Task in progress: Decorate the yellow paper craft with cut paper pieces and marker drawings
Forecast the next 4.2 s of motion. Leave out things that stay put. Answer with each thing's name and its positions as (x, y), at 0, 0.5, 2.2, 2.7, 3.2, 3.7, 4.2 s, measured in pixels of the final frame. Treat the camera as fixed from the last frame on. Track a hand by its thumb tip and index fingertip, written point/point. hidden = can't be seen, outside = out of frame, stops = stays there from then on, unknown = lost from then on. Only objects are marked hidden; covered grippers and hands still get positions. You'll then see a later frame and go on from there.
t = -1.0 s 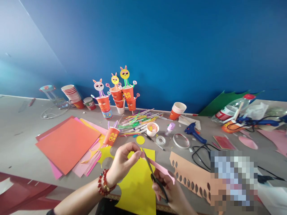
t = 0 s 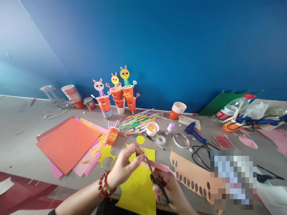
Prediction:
black-handled scissors: (155, 177) (155, 178) (163, 166) (231, 159) (191, 149) (162, 170) (163, 175)
pink paper sheet with cutouts: (161, 167) (161, 168) (147, 156) (195, 141) (176, 129) stops
left hand: (143, 154)/(142, 160) (143, 154)/(142, 159) (146, 155)/(143, 161) (148, 159)/(144, 163) (147, 158)/(144, 161) (144, 157)/(141, 158) (143, 156)/(140, 159)
right hand: (149, 185)/(146, 175) (151, 184)/(152, 185) (151, 169)/(156, 155) (205, 154)/(217, 152) (187, 151)/(192, 148) (167, 174)/(170, 170) (172, 178)/(172, 175)

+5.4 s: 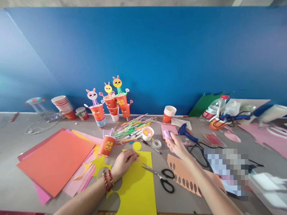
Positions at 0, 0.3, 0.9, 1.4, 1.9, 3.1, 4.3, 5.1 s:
white glue stick: (168, 137) (166, 140) (170, 140) (152, 151) (146, 157) (146, 164) stops
purple glue cap: (166, 133) (162, 136) (164, 135) (158, 127) (153, 119) stops
left hand: (137, 153)/(138, 161) (137, 154)/(138, 161) (137, 154)/(138, 162) (139, 157)/(141, 163) (142, 164)/(141, 171) (135, 164)/(143, 157) (135, 168)/(145, 161) (134, 168)/(145, 160)
right hand: (165, 136)/(164, 137) (161, 142)/(164, 135) (163, 140)/(170, 136) (147, 156)/(149, 153) (141, 160)/(143, 160) (139, 167)/(143, 166) (141, 168)/(146, 169) (142, 167)/(147, 168)

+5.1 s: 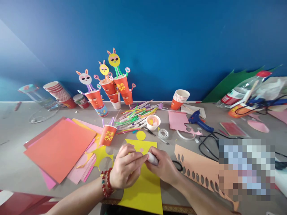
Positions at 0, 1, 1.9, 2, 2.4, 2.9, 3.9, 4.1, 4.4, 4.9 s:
white glue stick: (152, 158) (153, 157) (153, 158) (153, 157) (150, 160) (150, 162) (150, 160) (154, 154) (149, 160) (138, 168)
small pink paper cutout: (147, 155) (147, 154) (148, 154) (148, 153) (146, 157) (144, 160) (143, 156) (137, 144) (132, 142) (130, 144)
left hand: (138, 163)/(151, 156) (138, 160)/(150, 154) (139, 162)/(151, 155) (139, 159)/(148, 153) (145, 155)/(143, 155) (146, 160)/(145, 155) (144, 154)/(141, 155) (136, 143)/(133, 144) (132, 141)/(128, 142) (132, 143)/(128, 144)
right hand: (146, 159)/(152, 162) (146, 158)/(153, 161) (146, 158)/(153, 161) (146, 158)/(152, 160) (147, 160)/(151, 161) (148, 164)/(151, 164) (148, 161)/(152, 161) (148, 154)/(154, 157) (148, 162)/(146, 160) (139, 172)/(134, 162)

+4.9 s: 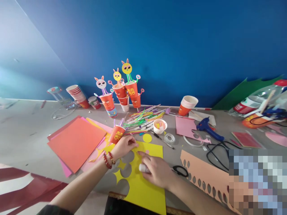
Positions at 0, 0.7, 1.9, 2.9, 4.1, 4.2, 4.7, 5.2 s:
white glue stick: (144, 168) (144, 167) (152, 151) (153, 151) (158, 147) (161, 145) (159, 146) (159, 149)
small pink paper cutout: (137, 145) (144, 138) (146, 135) (146, 136) (146, 137) (146, 137) (146, 137) hidden
small pink paper cutout: (147, 152) (147, 152) (147, 152) (147, 152) (147, 152) (147, 152) (148, 151) (154, 147)
left hand: (139, 144)/(135, 145) (146, 137)/(143, 138) (147, 135)/(145, 137) (145, 135)/(144, 133) (143, 140)/(146, 139) (147, 147)/(148, 146) (147, 151)/(148, 152) (157, 146)/(152, 145)
right hand: (145, 173)/(140, 162) (144, 171)/(138, 154) (150, 153)/(148, 143) (150, 153)/(149, 144) (154, 148)/(152, 144) (156, 145)/(154, 143) (155, 147)/(156, 148) (155, 151)/(155, 150)

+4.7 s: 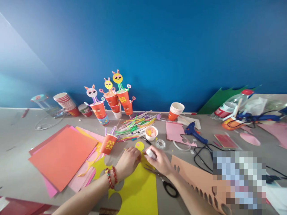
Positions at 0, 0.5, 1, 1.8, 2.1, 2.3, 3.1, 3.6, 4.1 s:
white glue stick: (151, 153) (150, 156) (150, 160) (150, 164) stops
small pink paper cutout: (140, 159) (145, 156) (146, 157) hidden hidden hidden hidden hidden hidden
left hand: (139, 159)/(140, 160) (148, 155)/(143, 154) (150, 157)/(147, 152) (151, 163)/(149, 155) stops
right hand: (147, 155)/(148, 156) (147, 158)/(147, 158) (147, 160)/(147, 161) (147, 166)/(148, 164) stops

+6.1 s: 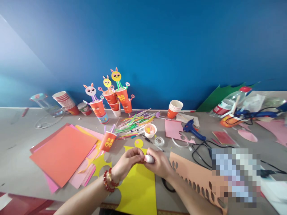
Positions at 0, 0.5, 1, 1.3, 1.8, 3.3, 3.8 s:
white glue stick: (149, 159) (149, 158) (146, 154) (145, 156) stops
small pink paper cutout: (144, 159) (144, 159) (138, 141) (139, 142) stops
left hand: (145, 155)/(144, 157) (145, 156)/(143, 157) (137, 140)/(135, 142) (139, 141)/(138, 143) (140, 142)/(139, 144) (139, 142)/(139, 141) (134, 139)/(137, 140)
right hand: (146, 161)/(150, 160) (146, 160)/(150, 159) (147, 157)/(143, 151) stops

